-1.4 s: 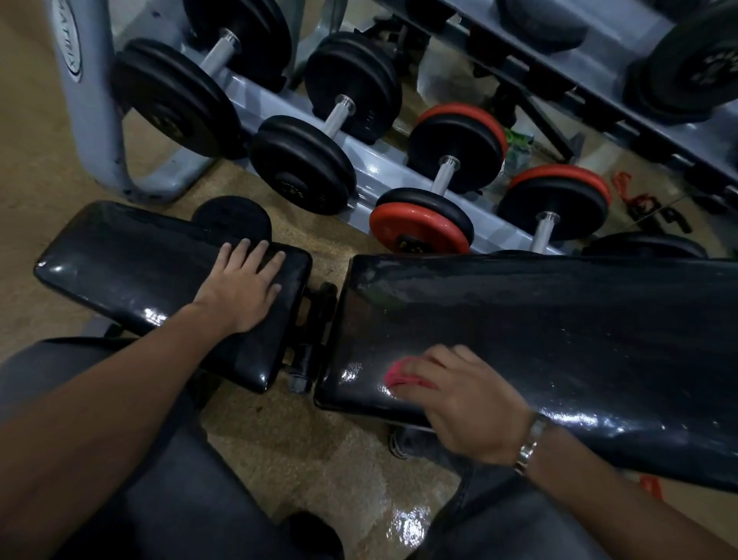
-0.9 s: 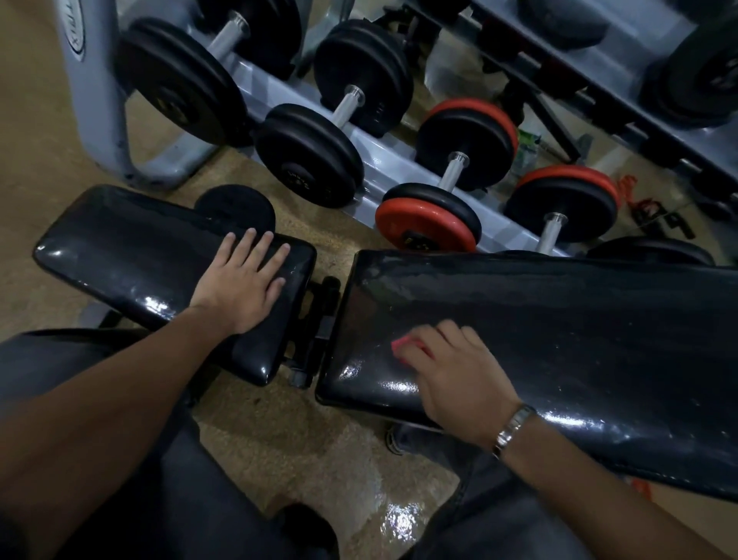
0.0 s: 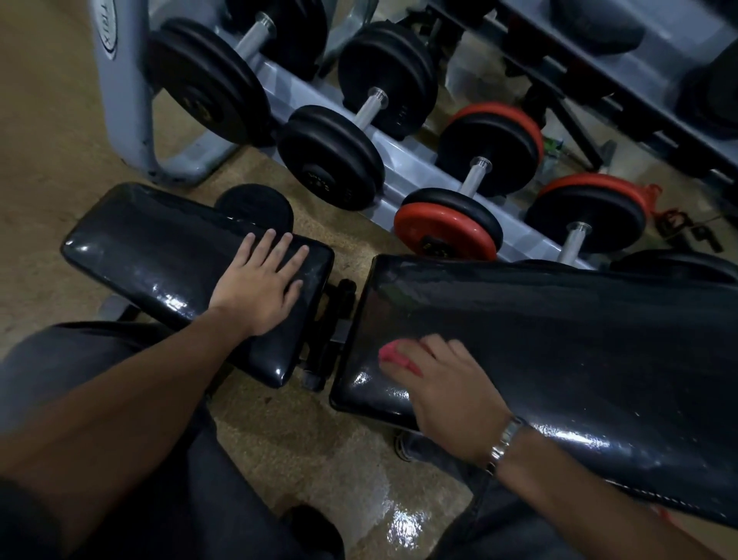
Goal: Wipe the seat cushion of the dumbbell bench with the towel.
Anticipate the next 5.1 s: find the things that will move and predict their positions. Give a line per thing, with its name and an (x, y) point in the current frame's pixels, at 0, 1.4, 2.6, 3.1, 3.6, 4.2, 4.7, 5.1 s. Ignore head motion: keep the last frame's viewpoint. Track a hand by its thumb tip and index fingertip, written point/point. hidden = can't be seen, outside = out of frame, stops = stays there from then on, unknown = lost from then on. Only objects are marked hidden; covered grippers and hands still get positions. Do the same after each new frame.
pink-red towel: (395, 356) (406, 279) (403, 272) (375, 267) (376, 298) (373, 351) (368, 367) (343, 388)
right hand: (419, 389)/(388, 362) (415, 277)/(390, 268) (404, 250)/(390, 250) (386, 274)/(373, 257) (382, 292)/(377, 296) (389, 358)/(375, 358) (377, 368)/(372, 367) (348, 392)/(348, 390)

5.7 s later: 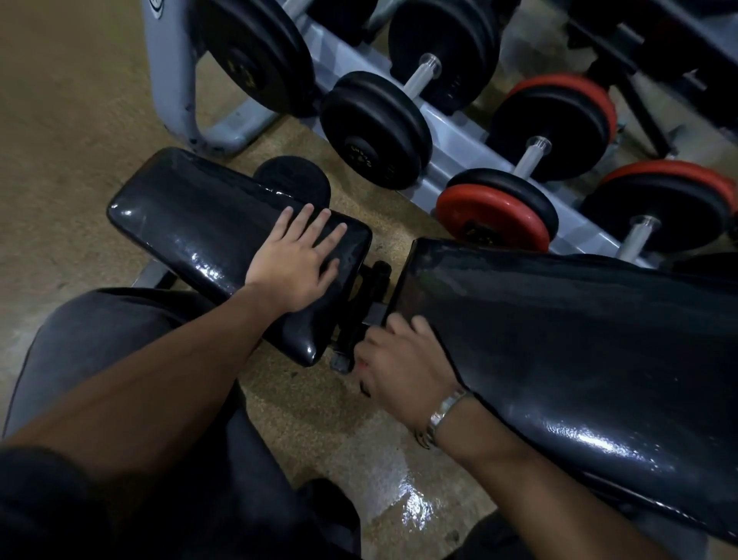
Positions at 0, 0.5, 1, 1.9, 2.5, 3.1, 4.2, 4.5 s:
pink-red towel: (379, 372) (380, 369) (408, 345) (421, 299) (592, 381) outside outside outside
left hand: (337, 259)/(340, 221) (336, 259)/(339, 222) (336, 259)/(338, 222) (333, 262)/(334, 225) (482, 276)/(478, 249) (685, 350)/(693, 312) (606, 319)/(619, 300) (606, 319)/(621, 301)
right hand: (359, 364)/(366, 365) (373, 329)/(372, 328) (381, 296)/(380, 306) (425, 253)/(423, 242) (608, 307)/(580, 298) outside outside outside

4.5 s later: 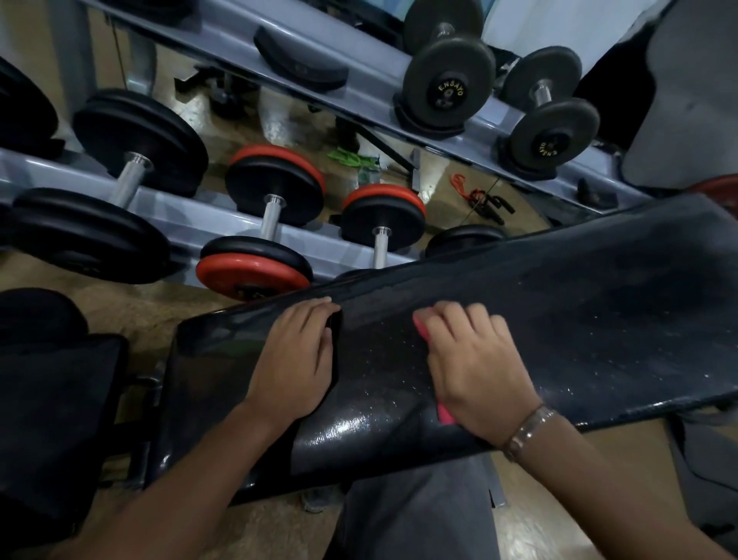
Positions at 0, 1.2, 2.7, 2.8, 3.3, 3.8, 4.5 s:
pink-red towel: (432, 364) (421, 323) (396, 384) (388, 419) (395, 403) (361, 405) (384, 415)
left hand: (326, 331)/(336, 310) (324, 331)/(336, 308) (323, 334)/(334, 310) (323, 334)/(334, 310) (323, 333)/(333, 313) (322, 335)/(333, 312) (316, 343)/(330, 312)
right hand: (436, 347)/(426, 315) (419, 290)/(397, 284) (416, 432)/(388, 385) (410, 465)/(371, 423) (412, 444)/(379, 399) (385, 463)/(344, 412) (376, 378)/(351, 351)

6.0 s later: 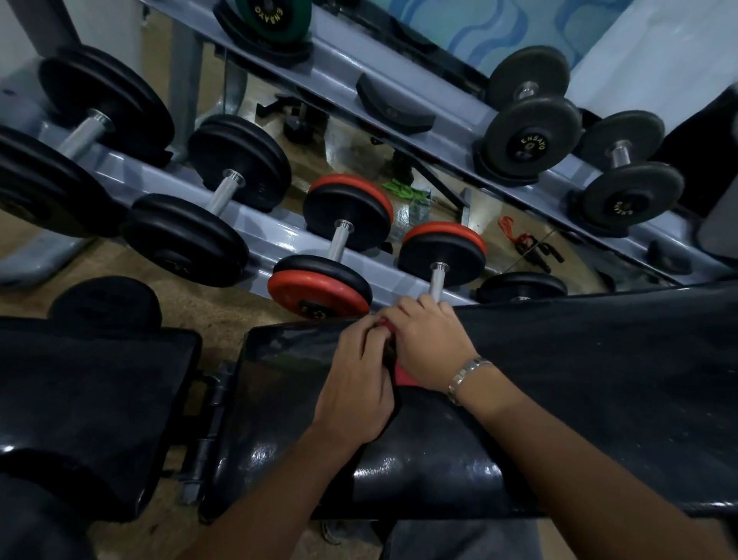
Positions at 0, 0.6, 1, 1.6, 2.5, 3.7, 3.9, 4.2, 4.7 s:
pink-red towel: (401, 369) (465, 436) (493, 488) (687, 486) (690, 479) (643, 464) (606, 490) (590, 433) (597, 412)
left hand: (377, 366)/(388, 334) (378, 373)/(391, 345) (382, 374)/(396, 353) (541, 367)/(547, 347) (537, 366)/(542, 345) (532, 363)/(538, 343) stops
right hand: (400, 333)/(391, 323) (470, 421)/(455, 380) (484, 471)/(467, 411) (699, 450)/(690, 412) (699, 432)/(691, 408) (652, 414)/(645, 389) (603, 441)/(592, 408) (600, 389)/(600, 366) (597, 359)/(589, 339)

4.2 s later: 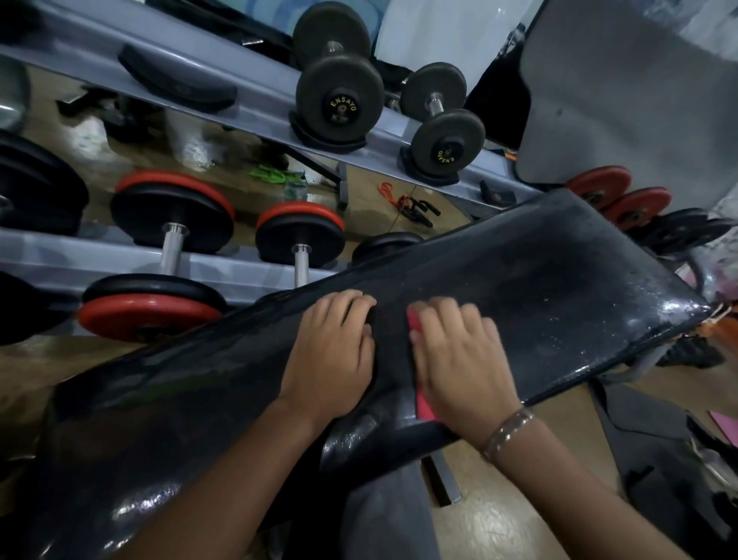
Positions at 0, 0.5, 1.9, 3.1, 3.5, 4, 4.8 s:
pink-red towel: (419, 375) (425, 353) (372, 331) (535, 381) (535, 357) (510, 304) (469, 287)
left hand: (362, 329)/(369, 306) (362, 328)/(367, 304) (353, 317)/(345, 298) (410, 299)/(416, 284) stops
right hand: (418, 333)/(418, 310) (416, 305)/(410, 287) (360, 287)/(359, 276) (532, 333)/(536, 324) (534, 303)/(539, 298) (525, 253)/(532, 252) (467, 249)/(476, 241)

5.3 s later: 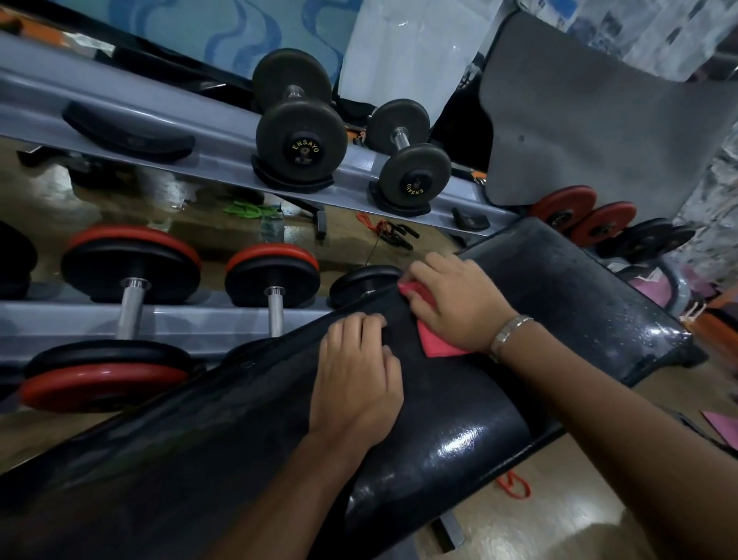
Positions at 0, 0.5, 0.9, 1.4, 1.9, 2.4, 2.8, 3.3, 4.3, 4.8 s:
pink-red towel: (431, 333) (420, 305) (406, 314) (389, 341) (392, 436) (548, 388) (578, 358) (602, 370) (641, 346) (645, 337)
left hand: (383, 353)/(382, 328) (382, 352)/(381, 330) (381, 350)/(382, 331) (382, 345)/(377, 318) (343, 286)/(347, 261) (423, 312)/(431, 298) (463, 314)/(474, 302) (449, 312)/(464, 305) stops
right hand: (410, 295)/(412, 284) (400, 265)/(406, 259) (389, 267)/(397, 263) (364, 301)/(362, 292) (366, 408)/(347, 376) (549, 372)/(518, 365) (574, 364)/(581, 339) (580, 335)/(591, 341) (623, 302)/(630, 314) (616, 300)/(625, 313)

